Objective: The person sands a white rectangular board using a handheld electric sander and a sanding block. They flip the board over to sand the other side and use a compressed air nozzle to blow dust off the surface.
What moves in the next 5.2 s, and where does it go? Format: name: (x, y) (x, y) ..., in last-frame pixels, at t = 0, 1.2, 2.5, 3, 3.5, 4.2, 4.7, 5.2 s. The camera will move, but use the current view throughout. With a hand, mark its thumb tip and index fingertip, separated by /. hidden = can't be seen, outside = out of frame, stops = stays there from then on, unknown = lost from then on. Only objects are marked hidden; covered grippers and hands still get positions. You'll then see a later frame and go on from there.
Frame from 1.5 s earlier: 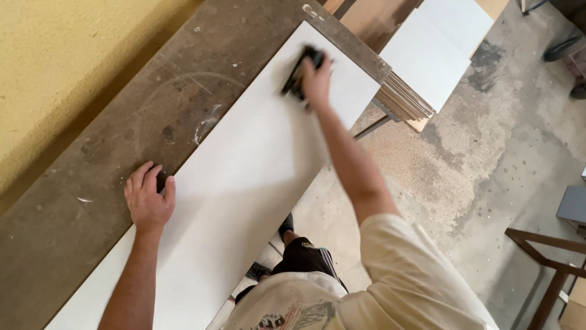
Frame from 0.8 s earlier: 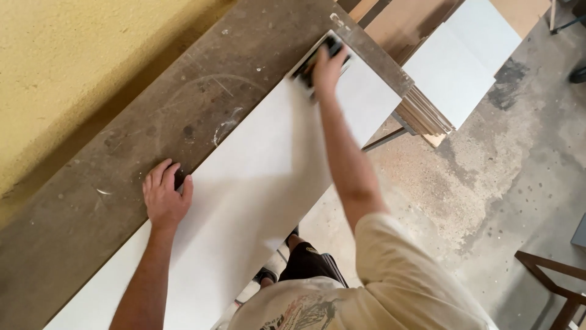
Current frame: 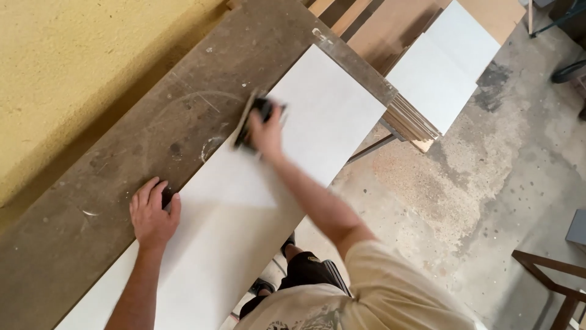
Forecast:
black handheld electric sander: (258, 122) (333, 75) (290, 193) (299, 193) (303, 163) (363, 108) (346, 87) (318, 67)
right hand: (257, 107)/(274, 95) (332, 67)/(341, 61) (294, 176)/(306, 161) (303, 181)/(316, 163) (307, 154)/(319, 139) (366, 102)/(377, 95) (345, 73)/(361, 67) (314, 56)/(330, 49)

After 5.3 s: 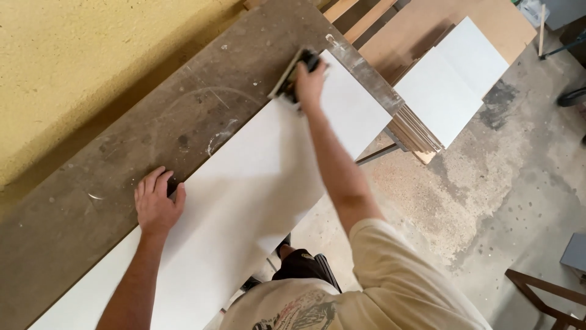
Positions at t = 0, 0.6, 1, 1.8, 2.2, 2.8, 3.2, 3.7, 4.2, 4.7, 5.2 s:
black handheld electric sander: (298, 80) (321, 95) (376, 121) (293, 216) outside outside outside stops
left hand: (180, 183)/(170, 171) (178, 184)/(173, 172) (174, 185)/(168, 173) (171, 193)/(159, 180) outside outside outside outside outside outside outside
right hand: (295, 66)/(314, 59) (326, 85)/(341, 79) (381, 114)/(394, 109) (287, 209)/(308, 191) outside/(114, 328) outside outside outside outside outside outside

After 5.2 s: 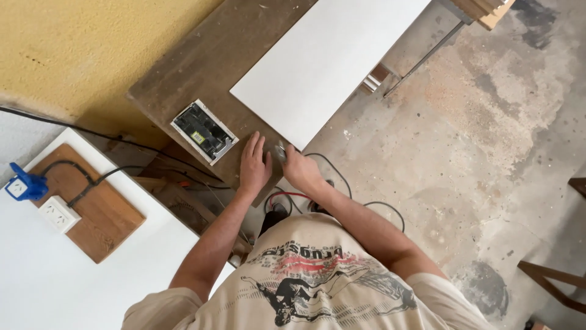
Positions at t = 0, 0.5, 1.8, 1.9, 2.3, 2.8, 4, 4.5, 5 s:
metal air blow gun with red hose: (282, 153) (322, 123) (357, 76) (383, 62) (333, 55) outside outside outside outside
left hand: (267, 155)/(262, 138) (269, 155)/(263, 140) (283, 108)/(264, 90) (284, 103)/(260, 87) (277, 95)/(260, 82) (279, 98)/(256, 87) (298, 62)/(279, 49) (299, 60)/(280, 47) (302, 58)/(282, 47)
right hand: (280, 159)/(287, 156) (314, 132)/(321, 131) (344, 84)/(349, 90) (361, 76)/(364, 84) (308, 87)/(312, 89) (325, 25)/(329, 33) outside outside/(365, 7) outside

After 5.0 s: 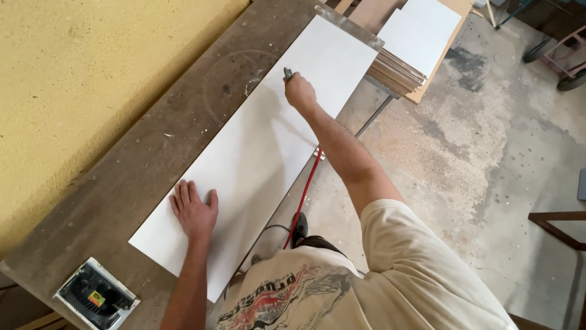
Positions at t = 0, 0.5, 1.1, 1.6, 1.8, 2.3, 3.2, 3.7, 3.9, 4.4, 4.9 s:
metal air blow gun with red hose: (288, 74) (318, 35) (374, 59) (374, 69) (367, 65) (326, 25) (232, 197) (267, 234) (276, 227) (299, 186) (342, 117)
left hand: (214, 190)/(191, 182) (211, 191)/(189, 181) (208, 196)/(188, 185) (210, 193)/(189, 182) (210, 193)/(189, 182) (208, 191)/(190, 180) (221, 199)/(194, 182) (266, 245)/(243, 215) (225, 221)/(199, 200) (259, 161)/(235, 139) (311, 97)/(287, 76)
right hand: (279, 85)/(286, 88) (313, 46)/(319, 53) (365, 65)/(367, 73) (370, 71)/(373, 80) (369, 62)/(371, 71) (322, 35)/(327, 43) (237, 195)/(246, 191) (260, 243)/(266, 231) (269, 236)/(280, 233) (291, 189)/(302, 193) (335, 118)/(341, 127)

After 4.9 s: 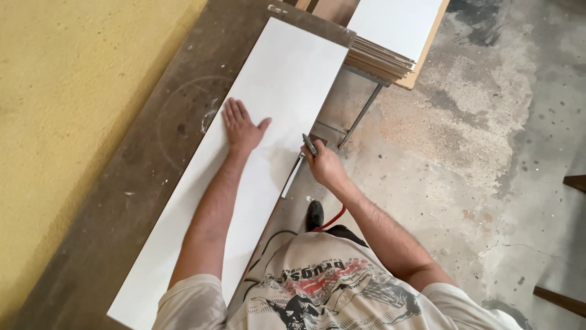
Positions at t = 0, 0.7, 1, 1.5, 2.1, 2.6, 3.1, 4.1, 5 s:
metal air blow gun with red hose: (309, 145) (333, 96) (343, 94) (338, 106) (276, 215) (235, 325) outside outside outside
left hand: (275, 123)/(246, 102) (308, 60)/(293, 38) (330, 50)/(312, 28) (320, 84)/(312, 62) (232, 218)/(205, 198) (177, 302)/(140, 296) (215, 329)/(247, 297) outside outside
right hand: (301, 149)/(312, 155) (324, 98)/(332, 108) (336, 95)/(341, 105) (331, 107)/(338, 116) (267, 223)/(281, 223) outside/(242, 325) outside outside outside

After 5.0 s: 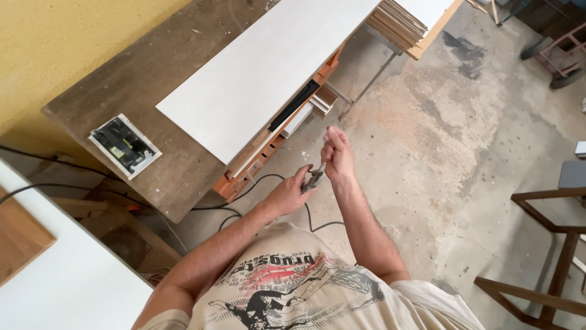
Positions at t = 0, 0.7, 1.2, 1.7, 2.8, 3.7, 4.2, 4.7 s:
long white rectangular board: (270, 62) (270, 62) (270, 62) (270, 62) (270, 62) (277, 70) (279, 44) (281, 62)
metal air blow gun with red hose: (313, 178) (35, 320) outside outside hidden hidden hidden hidden
left hand: (313, 189)/(312, 167) (69, 320)/(74, 321) outside outside (201, 130)/(189, 138) (189, 118)/(184, 134) (155, 102)/(165, 111) unknown
right hand: (333, 127)/(331, 134) (161, 301)/(150, 291) (237, 205)/(242, 206) (213, 156)/(209, 140) (338, 26)/(335, 28) outside outside outside

